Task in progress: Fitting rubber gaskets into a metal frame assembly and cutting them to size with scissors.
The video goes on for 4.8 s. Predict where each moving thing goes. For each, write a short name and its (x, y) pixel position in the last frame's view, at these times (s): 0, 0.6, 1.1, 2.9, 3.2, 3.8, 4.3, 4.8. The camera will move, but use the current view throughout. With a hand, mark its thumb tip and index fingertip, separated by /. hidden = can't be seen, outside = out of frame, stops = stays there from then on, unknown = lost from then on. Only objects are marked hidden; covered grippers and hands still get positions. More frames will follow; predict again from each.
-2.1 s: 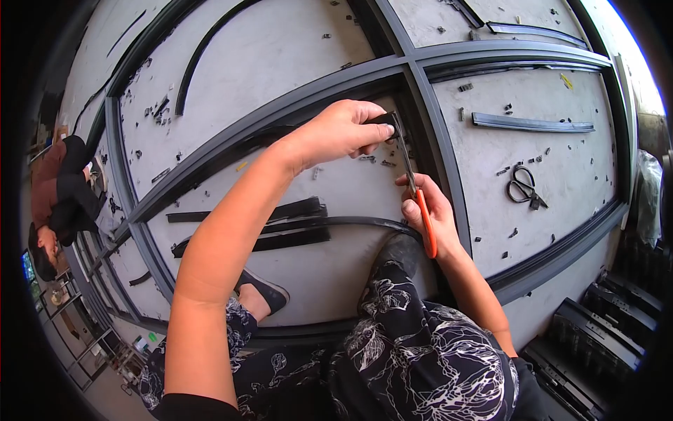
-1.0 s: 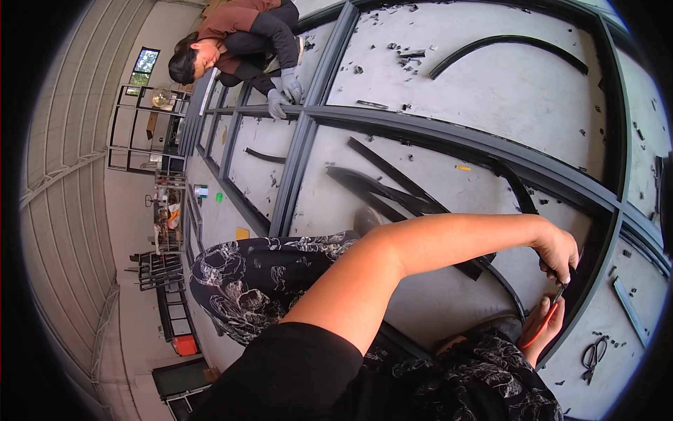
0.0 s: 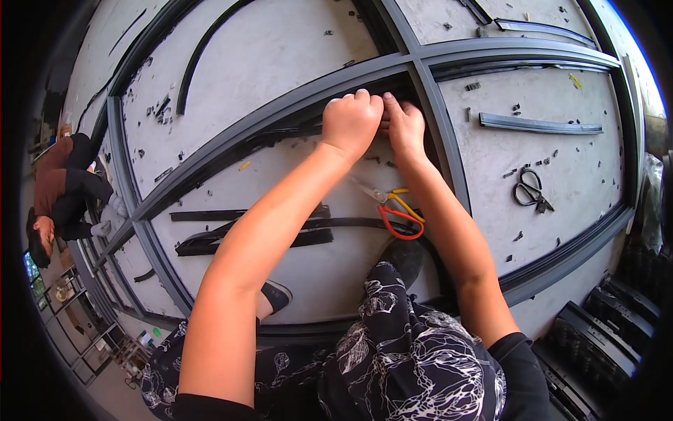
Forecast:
black rubber gasket strip: (286, 131) (273, 134) (245, 156) (253, 150) (275, 137) (291, 134) stops
short black rubber offcut: (476, 12) (476, 12) outside hidden hidden hidden hidden hidden
left hand: (370, 110)/(368, 112) (336, 112)/(336, 111) (314, 124)/(312, 126) (166, 180)/(159, 183) (251, 137)/(223, 116) (275, 141)/(253, 110) (271, 140)/(254, 110) (276, 136)/(256, 109)
right hand: (387, 92)/(381, 106) (385, 81)/(374, 93) outside (373, 204)/(368, 192) (357, 122)/(348, 108) (342, 119)/(336, 112) (344, 119)/(337, 112) (337, 105)/(325, 96)

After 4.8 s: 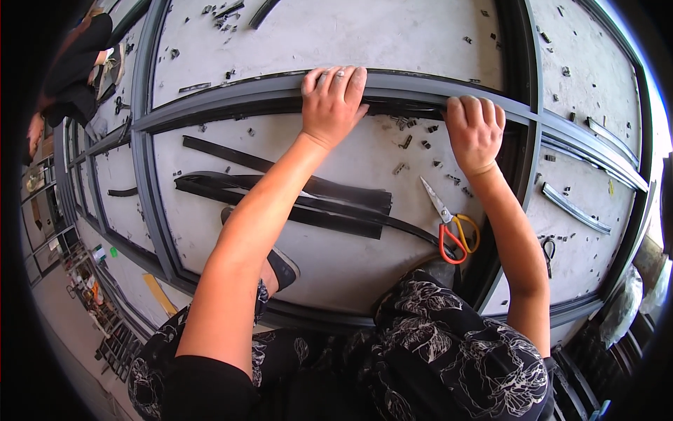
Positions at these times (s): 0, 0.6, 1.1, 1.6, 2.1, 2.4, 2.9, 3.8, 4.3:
black rubber gasket strip: (368, 107) (377, 106) (385, 110) (376, 106) (369, 108) (390, 107) (344, 108) (352, 107) (337, 104)
left hand: (361, 106)/(365, 69) (383, 103)/(374, 71) (396, 100)/(386, 74) (380, 98)/(372, 70) (368, 101)/(363, 68) (402, 112)/(395, 70) (434, 111)/(429, 75) (443, 108)/(434, 80) (432, 110)/(429, 78)
right hand: (453, 116)/(450, 102) (435, 110)/(448, 81) (422, 107)/(442, 81) (411, 105)/(429, 81) (403, 104)/(414, 82) (478, 138)/(480, 121) (484, 129)/(484, 126) (466, 112)/(482, 89) (450, 120)/(472, 103)

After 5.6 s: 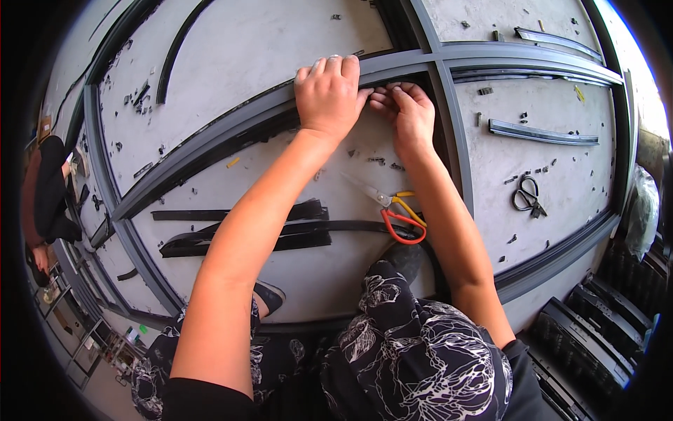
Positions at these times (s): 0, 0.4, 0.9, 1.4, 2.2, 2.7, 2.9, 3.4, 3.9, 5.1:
black rubber gasket strip: (284, 121) (284, 121) (294, 117) (297, 116) (298, 114) (297, 115) (301, 115) (302, 117) (304, 114) (294, 121)
left hand: (365, 92)/(352, 64) (371, 96)/(363, 54) (378, 82)/(381, 50) (396, 84)/(387, 55) (413, 80)/(399, 51) (404, 78)/(400, 56) (399, 84)/(413, 74) (405, 89)/(412, 86) (403, 91)/(399, 90) (390, 85)/(385, 73)
right hand: (397, 87)/(387, 87) (406, 99)/(403, 93) (401, 103)/(403, 86) (409, 96)/(406, 85) (403, 121)/(420, 102) (397, 110)/(413, 90) (398, 128)/(408, 113) (398, 132)/(407, 119) (404, 120)/(415, 98) (417, 94)/(423, 76)

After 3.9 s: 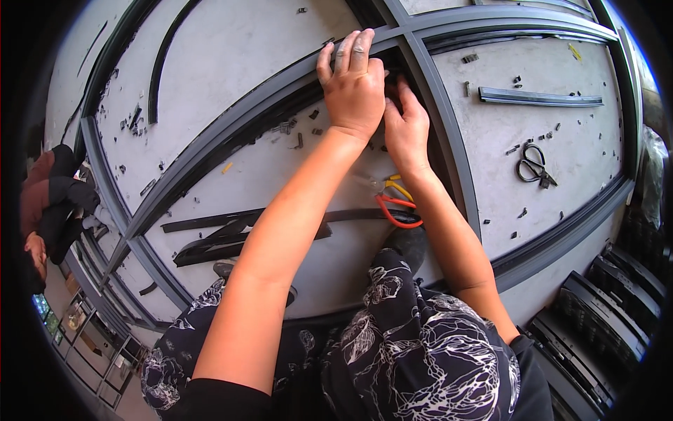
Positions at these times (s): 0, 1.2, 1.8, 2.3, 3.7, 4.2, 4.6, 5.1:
black rubber gasket strip: (284, 111) (273, 120) (263, 125) stops
left hand: (381, 71)/(375, 71) (365, 68)/(356, 56) (351, 73)/(334, 40) (351, 68)/(332, 49) (355, 65)/(342, 38) (344, 69)/(336, 39) (349, 69)/(337, 38) (337, 73)/(330, 42)
right hand: (386, 100)/(396, 76) (392, 71)/(395, 52) (373, 49)/(366, 30) (369, 50)/(368, 36) (364, 50)/(360, 34) (369, 47)/(370, 38) (368, 46)/(364, 33) (371, 48)/(363, 26)

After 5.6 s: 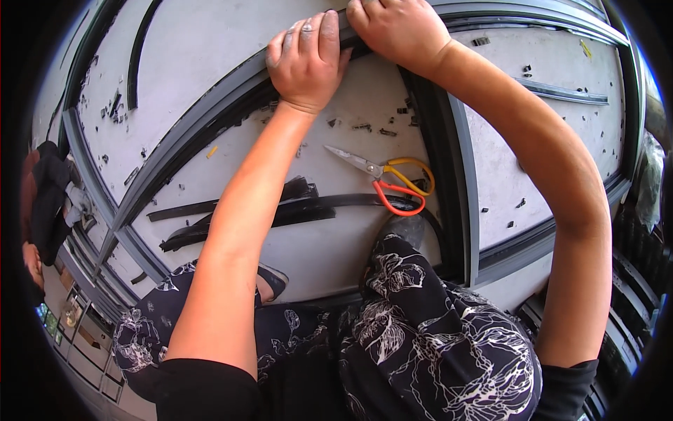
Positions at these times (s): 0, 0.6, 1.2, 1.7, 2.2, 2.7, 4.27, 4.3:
black rubber gasket strip: (257, 100) (254, 95) (220, 112) (247, 101) (257, 90) (236, 72) stops
long black rubber gasket strip: (349, 199) (349, 199) (349, 199) (349, 199) (349, 199) (349, 199) (320, 202) (321, 202)
left hand: (351, 46)/(335, 14) (317, 53)/(316, 19) (311, 68)/(317, 15) (370, 32)/outside (378, 28)/outside (359, 44)/(347, 7) (136, 228)/(126, 211) (137, 242)/(127, 226)
right hand: (363, 29)/(368, 15) (365, 25)/(357, 7) (358, 74)/(374, 56) (372, 68)/(383, 51) (374, 110)/(376, 93) (332, 162)/(330, 148) (344, 205)/(338, 182) (351, 207)/(342, 184)

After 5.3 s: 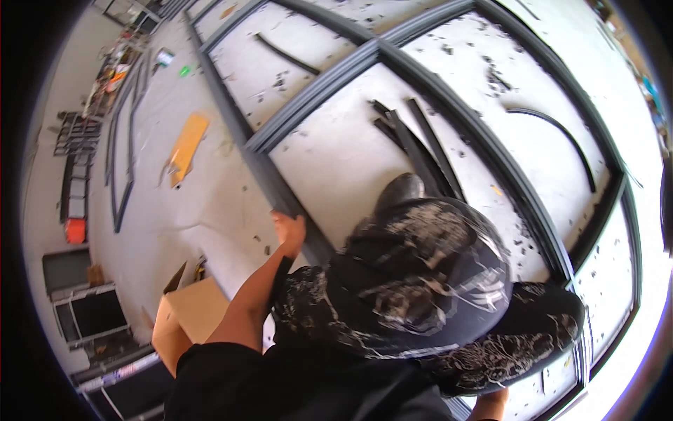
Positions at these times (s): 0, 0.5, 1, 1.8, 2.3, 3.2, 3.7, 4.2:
red and yellow handled scissors: (503, 302) (503, 302) (503, 302) (540, 272) (459, 185) (384, 124) (361, 115) (382, 104)
long black rubber gasket strip: (415, 153) (514, 184) (489, 201) (360, 174) (327, 159) (336, 191) (337, 205) (322, 212)
bunch of black rubber strips: (426, 153) (426, 153) (426, 153) (426, 153) (426, 153) (412, 137) (379, 190) (379, 190)
left hand: (302, 217)/(273, 211) (355, 137)/(352, 116) (463, 206)/(448, 210) (331, 206)/(322, 191) (286, 219)/(273, 215) (311, 243)/(308, 228) (311, 249)/(307, 240) (309, 244)/(302, 230)
right hand: (487, 288)/(491, 288) (558, 207)/(553, 224) (581, 239)/(581, 236) (534, 276)/(539, 272) (452, 207)/(465, 182) (395, 148)/(396, 129) (383, 132)/(377, 122) (414, 103)/(406, 98)

